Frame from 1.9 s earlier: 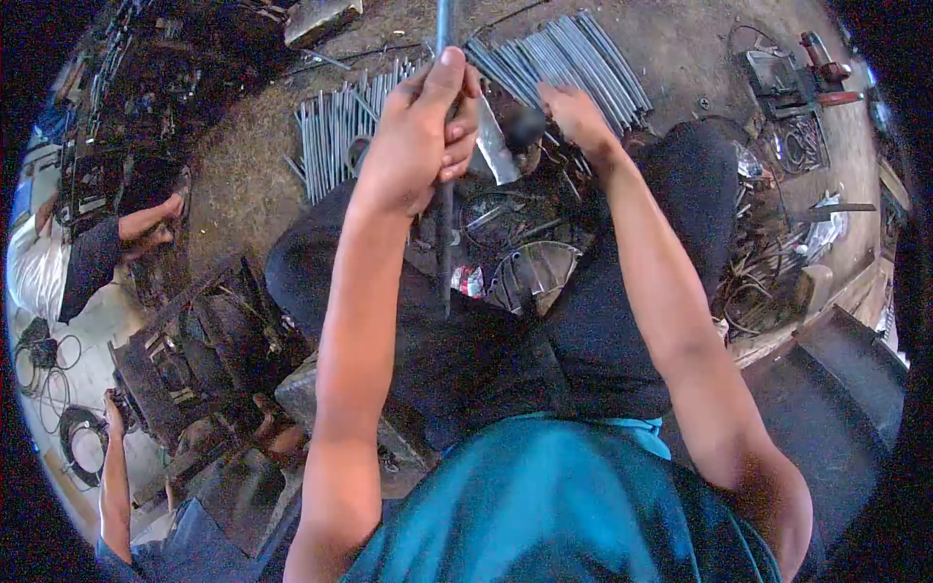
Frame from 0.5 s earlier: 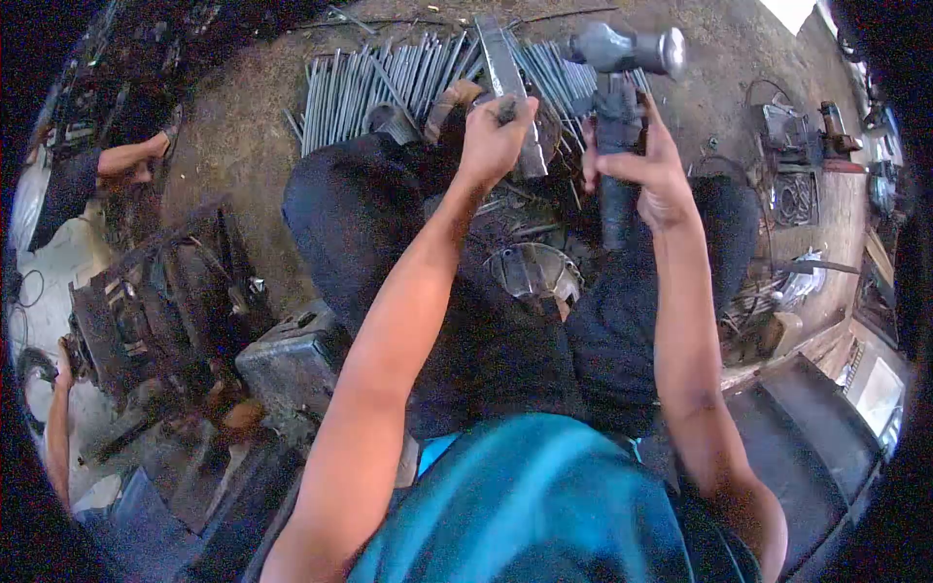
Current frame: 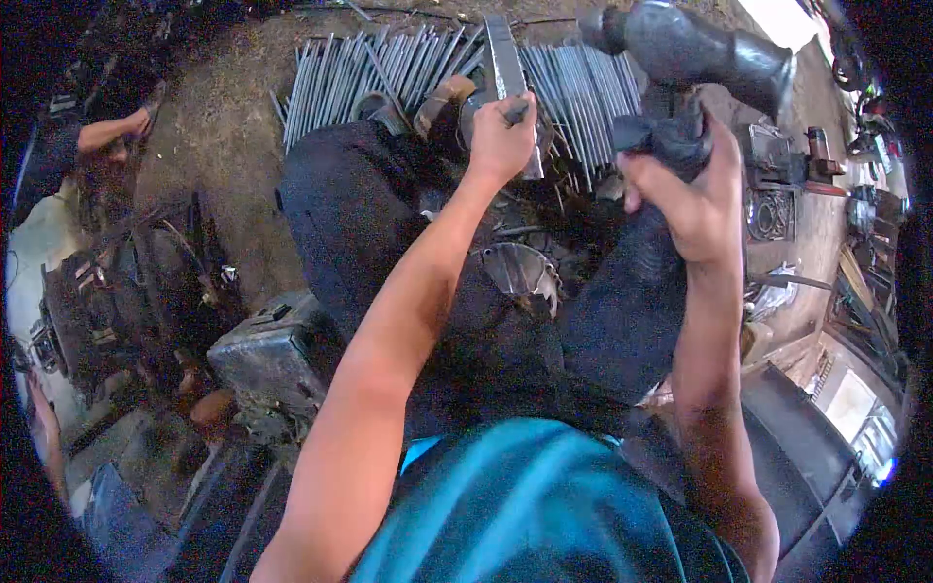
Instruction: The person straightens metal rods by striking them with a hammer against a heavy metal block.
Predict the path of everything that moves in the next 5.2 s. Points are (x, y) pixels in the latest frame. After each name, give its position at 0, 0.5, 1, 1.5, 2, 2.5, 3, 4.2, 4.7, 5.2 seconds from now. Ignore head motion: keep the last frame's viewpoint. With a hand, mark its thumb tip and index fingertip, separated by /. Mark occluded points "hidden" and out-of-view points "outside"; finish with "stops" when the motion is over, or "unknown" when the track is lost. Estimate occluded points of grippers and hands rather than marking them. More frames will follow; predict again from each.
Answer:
ball-peen hammer: (674, 117) (644, 122) (628, 109) (644, 124) (647, 153) (624, 169) (579, 169) (579, 166) (565, 171) (575, 158)
gray metal rod: (515, 112) (512, 111) (512, 112) (519, 110) (528, 110) (526, 109) (521, 108) (494, 163) stops
left hand: (534, 101)/(530, 115) (531, 99)/(527, 119) (530, 102)/(527, 122) (538, 100)/(533, 119) (543, 107)/(536, 107) (545, 108)/(540, 116) (547, 105)/(549, 111) (523, 155)/(494, 149) (527, 157)/(490, 161) (530, 165)/(492, 164)
right hand: (626, 157)/(636, 133) (613, 171)/(626, 119) (583, 165)/(604, 105) (601, 164)/(626, 120) (590, 184)/(605, 154) (574, 192)/(591, 156) (555, 190)/(568, 162) (564, 194)/(567, 183) (556, 199)/(562, 181) (558, 183)/(567, 162)

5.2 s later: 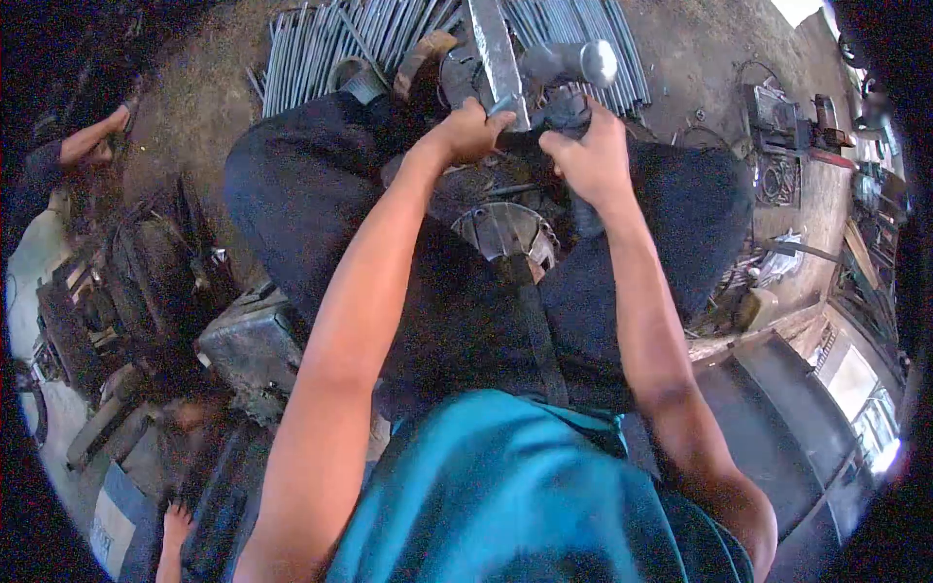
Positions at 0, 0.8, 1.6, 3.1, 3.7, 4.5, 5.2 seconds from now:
ball-peen hammer: (564, 106) (555, 108) (554, 117) (584, 112) (590, 112) (583, 118) (579, 118)
gray metal rod: (475, 125) (475, 122) (476, 124) outside outside outside (453, 144)
right hand: (546, 133)/(556, 111) (544, 133)/(560, 110) (554, 146)/(571, 121) (561, 125)/(558, 127) (570, 128)/(565, 127) (556, 139)/(563, 140) (553, 138)/(563, 136)

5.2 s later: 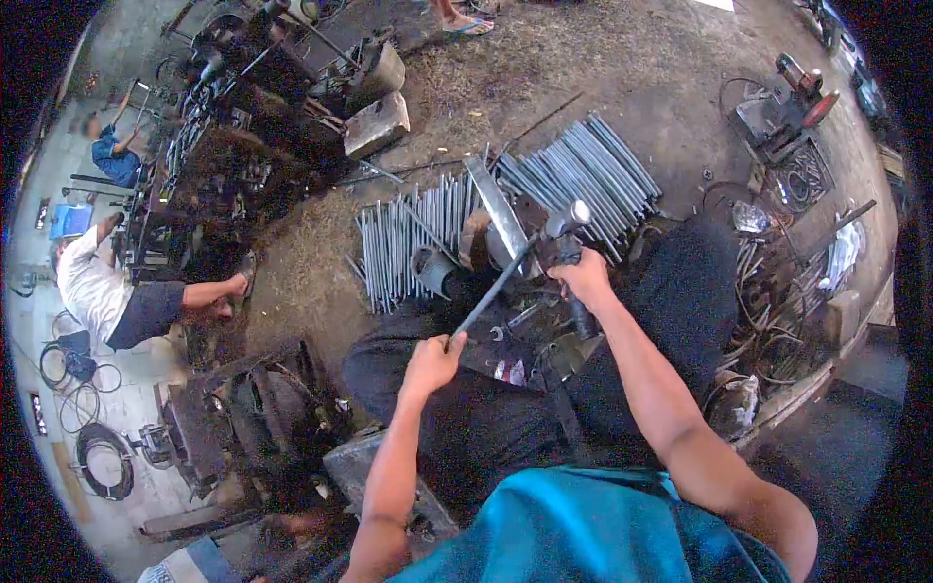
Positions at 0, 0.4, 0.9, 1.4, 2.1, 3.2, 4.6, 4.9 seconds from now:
ball-peen hammer: (564, 249) (548, 249) (535, 254) (536, 255) (542, 250) (549, 259) (553, 245) (544, 260)
gray metal rod: (487, 297) (452, 300) (456, 298) (448, 308) stops
left hand: (464, 334)/(449, 352) (423, 335)/(405, 346) (423, 333)/(407, 340) (470, 299)/(452, 297) (505, 268)/(490, 273) (512, 266)/(499, 272) stops
right hand: (551, 271)/(559, 266) (538, 276)/(544, 266) (531, 279)/(541, 267) (534, 276)/(541, 267) (538, 274)/(548, 254) (549, 280)/(563, 260) (530, 264)/(536, 250) (540, 278)/(548, 256)

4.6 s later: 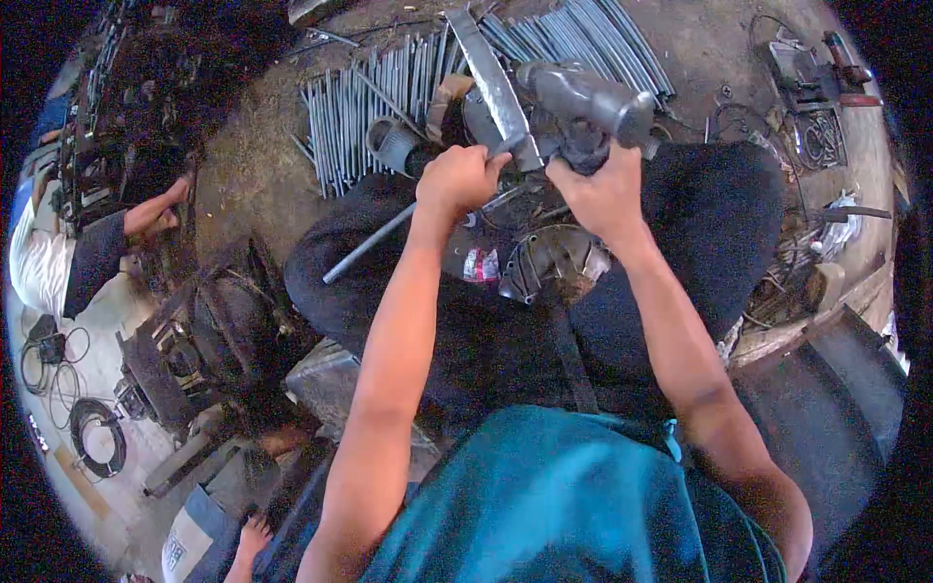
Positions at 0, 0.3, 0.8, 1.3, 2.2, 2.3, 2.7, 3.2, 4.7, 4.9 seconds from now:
ball-peen hammer: (583, 140) (555, 153) (560, 145) (571, 143) (566, 162) (575, 155) (564, 149) (566, 146) (551, 157) (574, 136)
left hand: (505, 157)/(480, 171) (505, 159)/(484, 168) (496, 163)/(476, 171) (503, 154)/(479, 167) (479, 177)/(470, 165) stops
right hand: (547, 163)/(556, 143) (548, 176)/(559, 147) (552, 175)/(563, 153) (557, 170)/(567, 150) (561, 179)/(568, 163) (572, 176)/(579, 158) (567, 162)/(573, 143) (566, 167)/(576, 145) (566, 179)/(578, 162) (567, 166)/(577, 152)

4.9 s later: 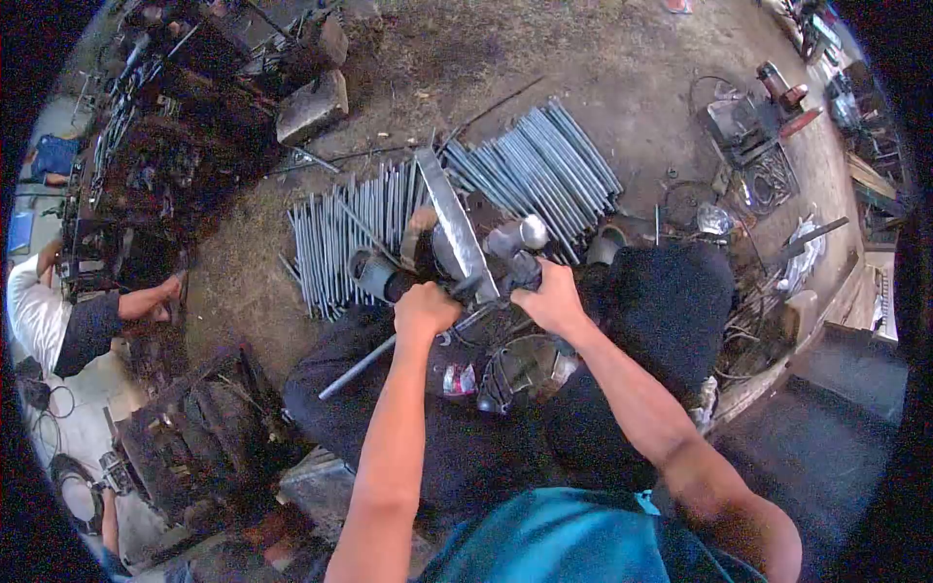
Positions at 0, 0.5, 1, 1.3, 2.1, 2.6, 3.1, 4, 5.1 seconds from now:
ball-peen hammer: (522, 268) (495, 280) (502, 279) (510, 285) (517, 280) (524, 268) (519, 273) (514, 282) (521, 281)
right hand: (517, 296)/(526, 281) (502, 309)/(516, 284) (501, 304)/(511, 284) (503, 304)/(509, 273) (499, 299)/(504, 270) (516, 293)/(528, 276) (511, 305)/(525, 283) (518, 309)/(535, 292) (515, 305)/(531, 283)

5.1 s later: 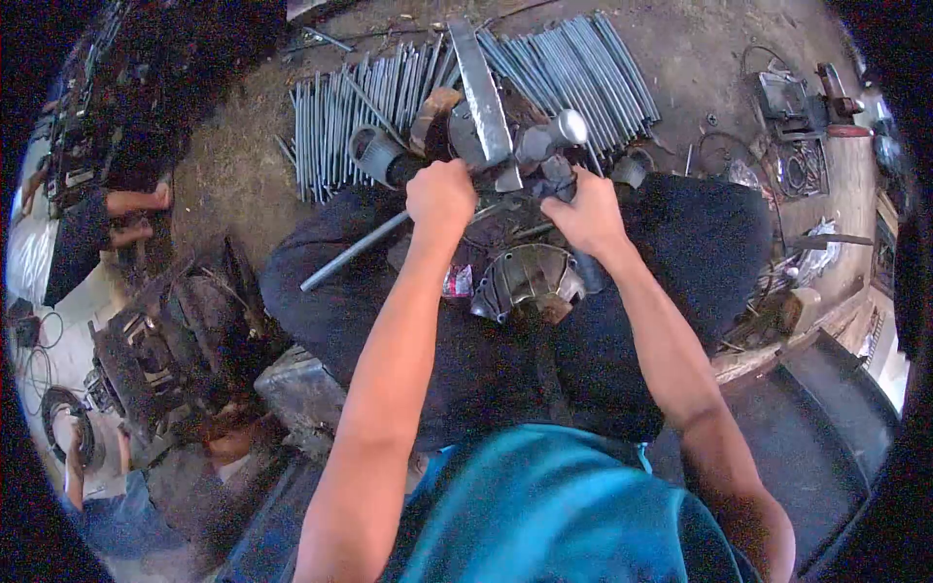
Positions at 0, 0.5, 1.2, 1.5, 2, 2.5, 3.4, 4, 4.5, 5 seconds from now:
ball-peen hammer: (555, 172) (555, 181) (580, 141) (544, 185) (539, 185) (688, 29) (587, 110) (566, 174) (603, 85) (575, 135)
right hand: (545, 197)/(565, 177) (543, 207)/(562, 200) (544, 167)/(560, 140) (542, 212)/(564, 200) (524, 208)/(546, 185) (601, 86)/(602, 50) (570, 146)/(571, 128) (558, 199)/(569, 184) (587, 124)/(599, 102) (560, 170)/(569, 148)

